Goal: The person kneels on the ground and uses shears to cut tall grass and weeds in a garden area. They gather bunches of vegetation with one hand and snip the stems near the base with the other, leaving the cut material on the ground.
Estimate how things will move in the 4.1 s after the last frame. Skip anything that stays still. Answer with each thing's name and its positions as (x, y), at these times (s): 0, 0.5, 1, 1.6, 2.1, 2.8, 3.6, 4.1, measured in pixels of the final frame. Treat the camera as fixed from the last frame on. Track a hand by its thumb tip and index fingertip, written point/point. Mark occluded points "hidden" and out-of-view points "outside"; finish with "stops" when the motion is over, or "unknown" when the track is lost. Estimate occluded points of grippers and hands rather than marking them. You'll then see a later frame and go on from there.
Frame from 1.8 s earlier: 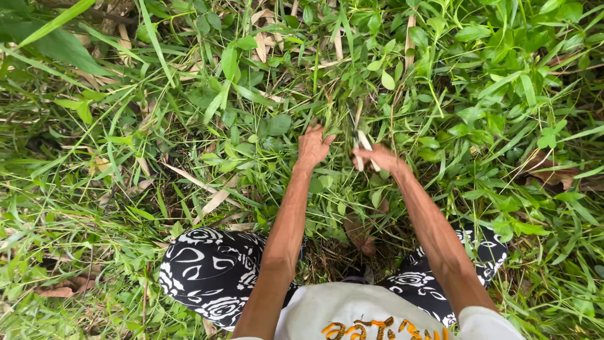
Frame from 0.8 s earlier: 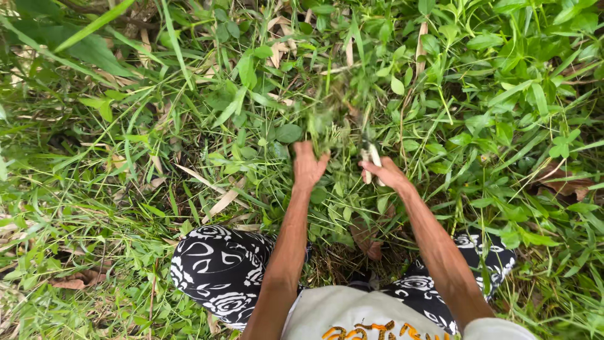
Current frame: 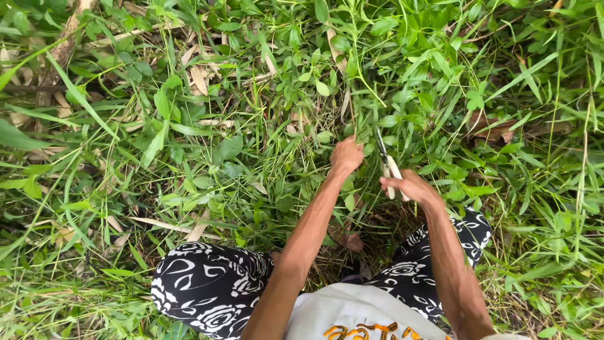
white-handled shears: (387, 162) (395, 170) (434, 160) (387, 131) (388, 163) (453, 153) (440, 159) (392, 91)
bunch of leafy weeds: hidden hidden (410, 50) (373, 100) (365, 125) hidden hidden hidden
bunch of long-stemmed weeds: hidden hidden hidden hidden hidden hidden (378, 20) (372, 31)
left hand: (361, 147)/(355, 145) (354, 123)/(310, 83) (406, 79)/(415, 68) (353, 120)/(351, 121) (346, 126)/(342, 122) (374, 114)/(368, 81) (390, 66)/(390, 46) (369, 71)/(360, 68)
right hand: (381, 180)/(384, 185) (384, 187)/(376, 181) (423, 186)/(417, 162) (379, 133)/(378, 137) (378, 172)/(380, 176) (438, 152)/(430, 152) (417, 182)/(418, 163) (388, 108)/(388, 109)

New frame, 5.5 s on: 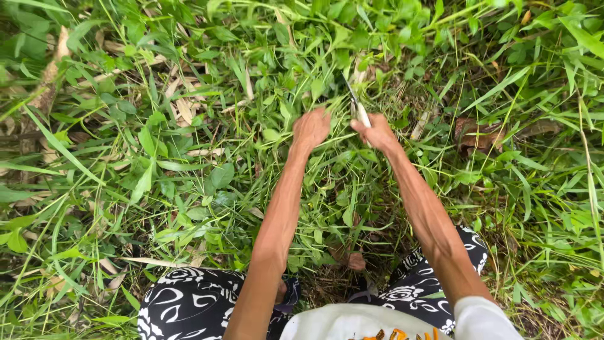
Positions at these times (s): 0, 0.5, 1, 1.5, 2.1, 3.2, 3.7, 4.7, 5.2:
white-handled shears: (357, 106) (389, 145) (367, 141) (356, 132) (396, 140) (361, 123) (341, 101) (330, 123) (330, 133)
bunch of long-stemmed weeds: (307, 99) (273, 151) (273, 151) (273, 151) (273, 151) hidden hidden hidden hidden
bunch of grass and weeds: hidden hidden (333, 101) (318, 103) hidden hidden hidden hidden hidden
bunch of pale broad-leaved weeds: hidden hidden hidden hidden hidden (270, 94) (255, 103) (242, 123) (245, 128)
left hand: (322, 115)/(319, 121) (351, 91)/(343, 76) (342, 121)/(333, 120) (332, 120)/(327, 123) (355, 112)/(334, 82) (321, 81)/(317, 89) (315, 97)/(311, 93) (293, 113)/(286, 108) (295, 116)/(286, 110)
right hand: (352, 126)/(356, 128) (378, 165)/(377, 166) (367, 165)/(370, 163) (349, 142)/(354, 147) (382, 163)/(380, 146) (359, 150)/(357, 148) (331, 108)/(339, 115) (326, 135)/(328, 142) (322, 145)/(326, 152)

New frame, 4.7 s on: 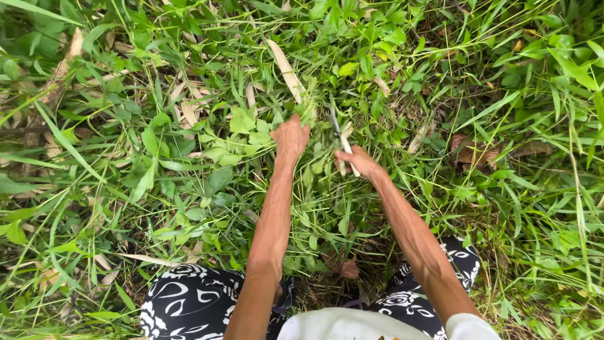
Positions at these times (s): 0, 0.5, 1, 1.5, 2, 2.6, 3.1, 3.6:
white-handled shears: (341, 139) (340, 148) (336, 165) (408, 174) (379, 186) (356, 161) (396, 179) (377, 171)
bunch of pale broad-leaved weeds: (257, 132) (259, 138) (251, 159) (274, 146) stops
bunch of leafy weeds: hidden hidden hidden hidden hidden hidden (351, 115) (340, 133)
left hand: (306, 127)/(300, 121) (308, 129)/(299, 123) (300, 157)/(285, 153) (374, 144)/(360, 137) (337, 160)/(334, 153) (335, 166)/(330, 158) (365, 138)/(344, 112) (340, 147)/(335, 147)
right hand: (336, 150)/(337, 157) (332, 159)/(335, 166) (330, 181)/(333, 181) (392, 194)/(391, 181) (376, 203)/(378, 198) (349, 170)/(352, 172) (388, 207)/(383, 190) (375, 177)/(379, 187)

